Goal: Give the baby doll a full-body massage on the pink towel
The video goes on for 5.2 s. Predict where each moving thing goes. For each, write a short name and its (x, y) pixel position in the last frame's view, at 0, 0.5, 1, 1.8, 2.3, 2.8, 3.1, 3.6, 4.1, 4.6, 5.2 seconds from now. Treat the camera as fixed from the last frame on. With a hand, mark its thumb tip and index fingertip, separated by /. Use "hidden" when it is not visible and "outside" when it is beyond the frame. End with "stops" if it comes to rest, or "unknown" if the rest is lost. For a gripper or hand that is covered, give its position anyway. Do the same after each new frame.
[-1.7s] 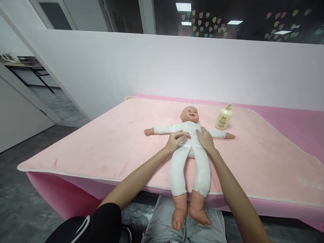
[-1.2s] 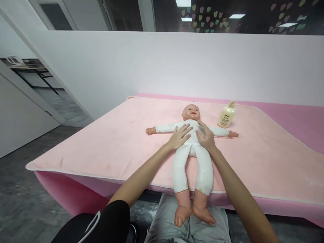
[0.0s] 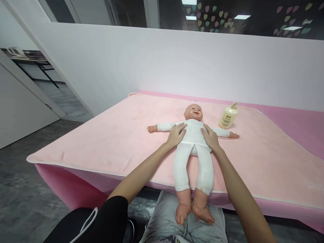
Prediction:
left hand: (186, 129)/(188, 125) (185, 130)/(188, 125) (185, 129)/(188, 126) (185, 129)/(188, 126) (185, 130)/(188, 126) (193, 138)/(196, 138) (189, 132)/(188, 124) (185, 129)/(186, 124) (182, 129)/(185, 129) (179, 127)/(176, 134) (179, 127)/(177, 132)
right hand: (202, 129)/(202, 124) (202, 128)/(202, 124) (202, 129)/(202, 124) (202, 129)/(202, 124) (202, 129)/(202, 124) (202, 129)/(202, 125) (197, 131)/(194, 124) (192, 133)/(191, 126) (209, 129)/(205, 131) (213, 130)/(217, 127) (216, 131)/(219, 127)

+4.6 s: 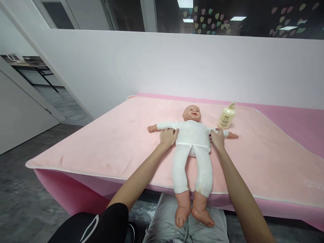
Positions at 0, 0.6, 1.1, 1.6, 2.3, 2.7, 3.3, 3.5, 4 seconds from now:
left hand: (178, 129)/(175, 136) (178, 128)/(176, 134) (178, 130)/(178, 124) (162, 125)/(160, 126) (180, 125)/(178, 129) (177, 124)/(173, 126) (176, 124)/(172, 118) (176, 124)/(174, 120) (179, 126)/(177, 121)
right hand: (212, 131)/(215, 128) (215, 131)/(218, 128) (209, 131)/(210, 127) (223, 131)/(228, 130) (208, 130)/(212, 131) (215, 127)/(218, 128) (207, 127)/(212, 120) (206, 129)/(207, 123) (204, 126)/(206, 125)

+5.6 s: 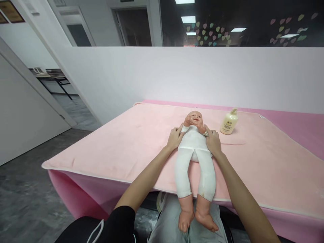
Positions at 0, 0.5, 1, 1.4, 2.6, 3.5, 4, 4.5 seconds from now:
left hand: (183, 132)/(183, 122) (181, 129)/(179, 121) (183, 132)/(181, 122) (179, 129)/(177, 122) (179, 128)/(176, 122) (183, 132)/(182, 124) (177, 127)/(176, 123) (173, 126)/(173, 125)
right hand: (209, 136)/(205, 125) (213, 133)/(216, 125) (210, 134)/(211, 125) (211, 132)/(213, 125) (212, 131)/(213, 128) (208, 135)/(207, 128) (221, 132)/(223, 131) unknown

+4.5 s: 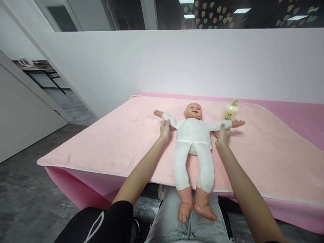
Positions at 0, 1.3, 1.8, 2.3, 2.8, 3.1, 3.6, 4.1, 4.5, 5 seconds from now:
left hand: (171, 120)/(171, 118) (170, 123)/(170, 121) (175, 120)/(172, 113) (180, 124)/(181, 123) (179, 127)/(176, 124) (180, 123)/(180, 121) (180, 123)/(180, 126) unknown

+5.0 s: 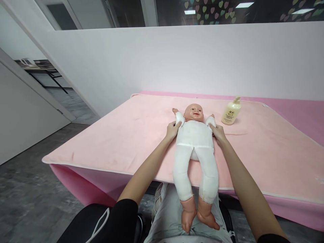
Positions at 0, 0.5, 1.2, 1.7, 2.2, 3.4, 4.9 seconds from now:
left hand: (181, 122)/(180, 127) (180, 125)/(180, 122) (180, 119)/(179, 126) (180, 121)/(181, 124) (181, 125)/(181, 119) stops
right hand: (207, 124)/(209, 128) (212, 125)/(212, 122) (208, 124)/(209, 126) (207, 123)/(210, 128) (214, 123)/(211, 123) (208, 125)/(210, 128) (211, 124)/(211, 123)

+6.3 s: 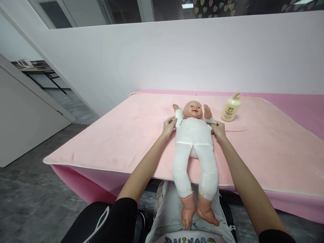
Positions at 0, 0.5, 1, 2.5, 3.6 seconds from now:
left hand: (178, 119)/(177, 117) (178, 119)/(178, 116) (180, 124)/(177, 123) (179, 119)/(176, 114) (147, 119)/(146, 120)
right hand: (208, 123)/(209, 125) (207, 122)/(210, 127) (211, 122)/(211, 119) (210, 121)/(211, 120) (249, 122)/(247, 122)

